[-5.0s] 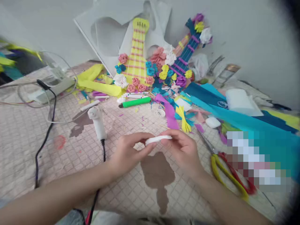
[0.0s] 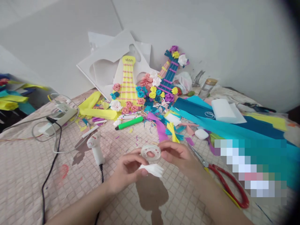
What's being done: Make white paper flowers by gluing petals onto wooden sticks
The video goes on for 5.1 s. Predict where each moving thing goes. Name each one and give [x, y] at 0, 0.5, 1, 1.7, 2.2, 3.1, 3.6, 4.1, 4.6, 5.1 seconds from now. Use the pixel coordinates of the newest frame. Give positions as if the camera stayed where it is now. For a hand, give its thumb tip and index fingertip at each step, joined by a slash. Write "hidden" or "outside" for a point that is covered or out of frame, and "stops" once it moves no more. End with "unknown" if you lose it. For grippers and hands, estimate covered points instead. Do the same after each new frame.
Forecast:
bundle of white paper petals: [152, 169] [151, 167] [152, 167] [150, 162] [143, 147] [144, 148] [147, 153] stops
white spool of clear thread: [150, 153] [150, 154] [151, 155] [152, 154] [153, 163] [156, 175] [156, 174] stops
left hand: [148, 171]/[150, 169] [146, 170]/[149, 166] [148, 169]/[149, 167] [146, 163]/[147, 165] [141, 149]/[141, 151] [142, 150]/[142, 152] [147, 155]/[146, 157] [148, 157]/[148, 160] stops
right hand: [160, 155]/[157, 151] [160, 154]/[159, 155] [162, 154]/[164, 157] [162, 153]/[162, 155] [156, 156]/[154, 158] [151, 158]/[152, 164] [151, 157]/[151, 161] [150, 156]/[149, 159] stops

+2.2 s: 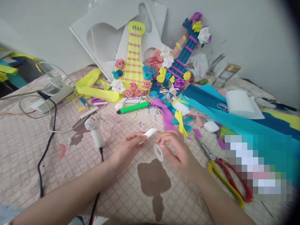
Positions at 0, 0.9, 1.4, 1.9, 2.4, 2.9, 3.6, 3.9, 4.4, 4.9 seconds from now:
bundle of white paper petals: [149, 134] [149, 135] [152, 141] [152, 142] [152, 142] [152, 142] [154, 142] [154, 141] [155, 139] [158, 142]
white spool of clear thread: [158, 152] [160, 164] [160, 163] [159, 162] [159, 162] [159, 162] [157, 160] [156, 156] [154, 147] hidden
left hand: [147, 136]/[146, 138] [148, 138]/[146, 139] [152, 143]/[150, 145] [153, 146]/[153, 148] [153, 146]/[154, 147] [154, 146]/[154, 147] [153, 145]/[154, 147] [152, 144]/[152, 145] [152, 144]/[150, 145] [156, 147]/[155, 146]
right hand: [163, 146]/[161, 148] [157, 147]/[157, 153] [157, 146]/[157, 150] [156, 145]/[154, 148] [155, 144]/[155, 147] [156, 145]/[154, 147] [155, 144]/[160, 143] [158, 141]/[162, 143] [155, 145]/[161, 129] [157, 146]/[161, 128]

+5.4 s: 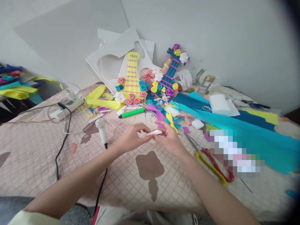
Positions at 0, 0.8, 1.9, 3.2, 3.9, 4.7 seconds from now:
bundle of white paper petals: [154, 133] [156, 121] [151, 128] [152, 130] stops
left hand: [152, 136]/[151, 135] [154, 123]/[152, 127] [149, 129]/[148, 131] [152, 131]/[149, 133] [151, 131]/[148, 133] [150, 130]/[151, 134]
right hand: [153, 137]/[155, 123] [156, 128]/[154, 132] [152, 131]/[154, 135] stops

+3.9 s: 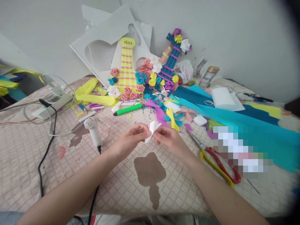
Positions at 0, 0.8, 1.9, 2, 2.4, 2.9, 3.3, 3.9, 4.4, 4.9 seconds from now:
left hand: [151, 132]/[148, 135] [150, 131]/[151, 135] [149, 132]/[148, 137] [149, 131]/[148, 136] [150, 131]/[149, 137] [150, 132]/[150, 138] [150, 132]/[151, 139] [152, 133]/[153, 140] [150, 131]/[151, 136] [149, 130]/[144, 138]
right hand: [152, 134]/[154, 138] [152, 133]/[154, 136] [154, 136]/[156, 135] [156, 134]/[158, 133] [156, 133]/[158, 133] [155, 133]/[156, 137] [154, 134]/[155, 140] stops

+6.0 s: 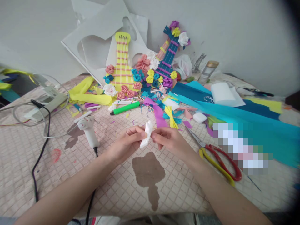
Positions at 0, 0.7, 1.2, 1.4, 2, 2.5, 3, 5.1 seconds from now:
left hand: [148, 133]/[144, 140] [149, 135]/[145, 141] [149, 137]/[148, 139] [149, 136]/[148, 136] [148, 132]/[150, 136] [148, 132]/[148, 137] [149, 134]/[149, 136] [147, 134]/[143, 134]

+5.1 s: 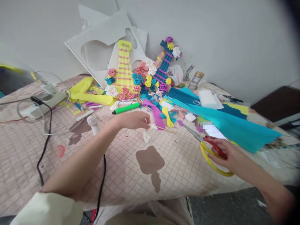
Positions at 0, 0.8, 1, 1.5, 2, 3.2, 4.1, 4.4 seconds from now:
bundle of white paper petals: [151, 126] [152, 127] [152, 127] [152, 127] [152, 127] [153, 127] [153, 121] [155, 118]
white spool of clear thread: [147, 136] [146, 137] [146, 137] [147, 138] [147, 138] [147, 139] [153, 140] [153, 143]
scissors with red and yellow handles: hidden [183, 137] [181, 136] [179, 136] [179, 135] [201, 145] stops
left hand: [151, 128]/[147, 129] [149, 129]/[147, 129] [149, 129]/[147, 130] [150, 129]/[148, 130] [150, 129]/[148, 130] [151, 130]/[148, 130] [154, 124]/[149, 126] [155, 121]/[152, 121]

